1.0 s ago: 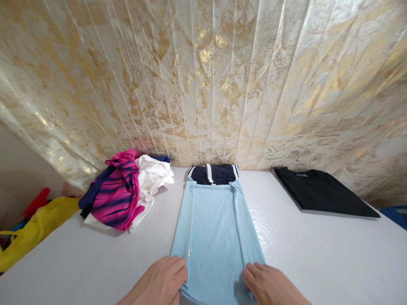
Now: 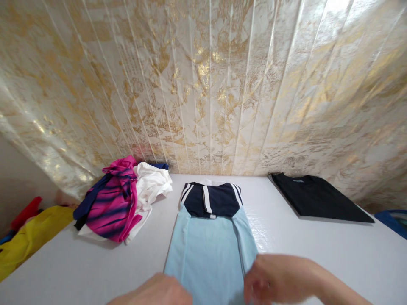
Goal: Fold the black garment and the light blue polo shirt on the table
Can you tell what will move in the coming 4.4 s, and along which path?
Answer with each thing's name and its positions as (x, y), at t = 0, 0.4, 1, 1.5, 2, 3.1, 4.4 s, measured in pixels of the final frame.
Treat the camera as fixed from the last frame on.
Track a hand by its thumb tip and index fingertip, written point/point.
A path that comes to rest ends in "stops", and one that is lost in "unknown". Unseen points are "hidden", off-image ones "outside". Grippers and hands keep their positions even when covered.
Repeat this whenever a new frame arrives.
light blue polo shirt with navy sleeves: (212, 246) (212, 222) (214, 219) (214, 218) (216, 219) (215, 217) (208, 220)
left hand: outside (202, 181)/(205, 178) (208, 178)/(208, 179) (213, 178)/(218, 173) (225, 177)/(225, 176) (213, 182)/(215, 181) (196, 231)/(194, 209)
right hand: (257, 265)/(246, 266) (234, 179)/(236, 187) (240, 181)/(235, 179) (236, 185)/(230, 185) (231, 182)/(230, 183) (237, 178)/(233, 179) (223, 238)/(222, 215)

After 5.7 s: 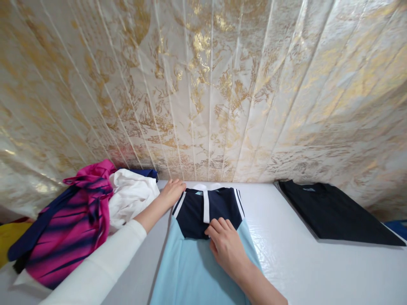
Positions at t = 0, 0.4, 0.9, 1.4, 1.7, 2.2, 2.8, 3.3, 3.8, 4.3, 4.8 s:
light blue polo shirt with navy sleeves: (205, 250) (204, 256) (208, 249) (206, 250) (210, 250) (212, 250) (209, 250) (212, 260) (210, 266) (210, 278) outside
left hand: (183, 189)/(185, 193) (195, 240)/(193, 216) (196, 219)/(205, 211) (194, 207)/(199, 198) (204, 212)/(204, 197) (211, 214)/(218, 202) (200, 214)/(204, 200) (204, 224)/(199, 204) (197, 217)/(194, 205) (191, 214)/(192, 202) (186, 272)/(182, 241)
right hand: (214, 239)/(206, 238) (214, 241)/(205, 238) (210, 220)/(207, 212) (205, 221)/(203, 223) (238, 198)/(232, 192) (241, 190)/(230, 192) (234, 187)/(230, 190) (239, 208)/(241, 199) (242, 220)/(236, 205) (229, 240)/(233, 219) outside/(235, 277)

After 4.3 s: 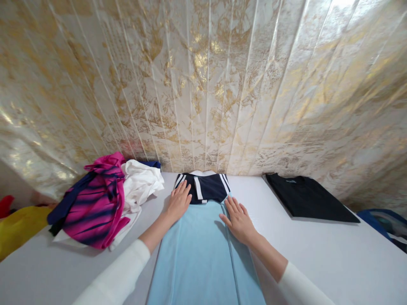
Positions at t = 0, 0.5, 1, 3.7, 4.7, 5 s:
light blue polo shirt with navy sleeves: (203, 241) (200, 255) (199, 255) (203, 231) (201, 217) (202, 215)
left hand: (190, 197)/(191, 188) (185, 235)/(182, 215) (184, 293)/(180, 252) unknown
right hand: (219, 216)/(224, 201) (219, 271)/(222, 237) (217, 275)/(221, 239) (244, 244)/(239, 251) (233, 181)/(230, 176) (230, 179)/(227, 176)

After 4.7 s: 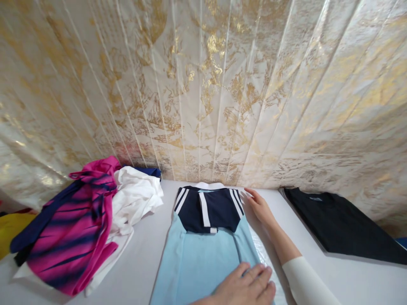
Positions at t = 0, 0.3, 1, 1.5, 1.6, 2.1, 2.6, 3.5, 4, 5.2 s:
light blue polo shirt with navy sleeves: (207, 244) (207, 239) (215, 239) (213, 241) (213, 242) (212, 239) (213, 241) (215, 245) (208, 239) (207, 241)
left hand: (270, 303)/(271, 283) (263, 275)/(262, 249) (230, 197)/(230, 194) (212, 195)/(212, 192) (212, 193)/(212, 192) (204, 196)/(200, 191) (211, 209)/(207, 190) (225, 230)/(215, 203) (188, 200)/(192, 190) (192, 181)/(196, 182)
right hand: (246, 197)/(243, 189) (242, 193)/(238, 189) (242, 195)/(231, 190) (239, 191)/(232, 188) (240, 191)/(232, 188) (238, 195)/(229, 184) (232, 208)/(224, 197) (219, 210)/(221, 197) (218, 210)/(222, 196) unknown

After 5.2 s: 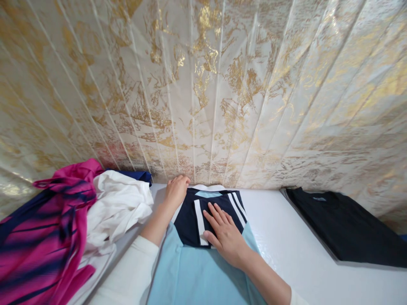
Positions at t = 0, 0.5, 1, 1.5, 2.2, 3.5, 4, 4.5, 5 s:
light blue polo shirt with navy sleeves: (205, 252) (210, 257) (215, 259) (206, 248) (209, 250) (213, 254) stops
left hand: (187, 184)/(191, 185) (211, 234)/(217, 221) (214, 234)/(219, 236) (252, 283)/(254, 263) outside/(257, 304) (235, 230)/(232, 212) (222, 207)/(222, 196) (224, 199)/(223, 196) (211, 199)/(210, 199)

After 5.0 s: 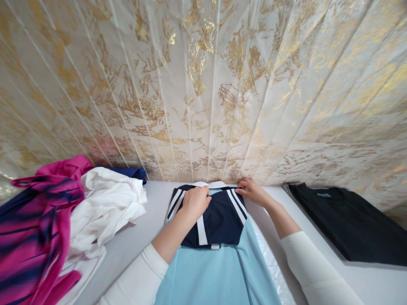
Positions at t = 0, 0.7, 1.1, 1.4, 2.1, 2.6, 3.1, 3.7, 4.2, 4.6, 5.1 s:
light blue polo shirt with navy sleeves: (213, 252) (215, 255) (212, 253) (208, 253) (200, 253) (201, 256) (203, 256) (203, 255) (204, 252) (206, 251) (209, 253)
left hand: (209, 197)/(208, 196) (244, 230)/(246, 211) (234, 217)/(244, 211) (200, 209)/(213, 198) (180, 206)/(184, 192) (190, 232)/(191, 210) (176, 247)/(177, 246) (181, 226)/(190, 215) (180, 202)/(190, 187) (195, 203)/(194, 191) (218, 222)/(219, 203)
right hand: (236, 189)/(239, 192) (241, 185)/(238, 185) (234, 215)/(232, 200) (219, 220)/(220, 202) (193, 233)/(194, 210) (193, 232)/(195, 209) unknown

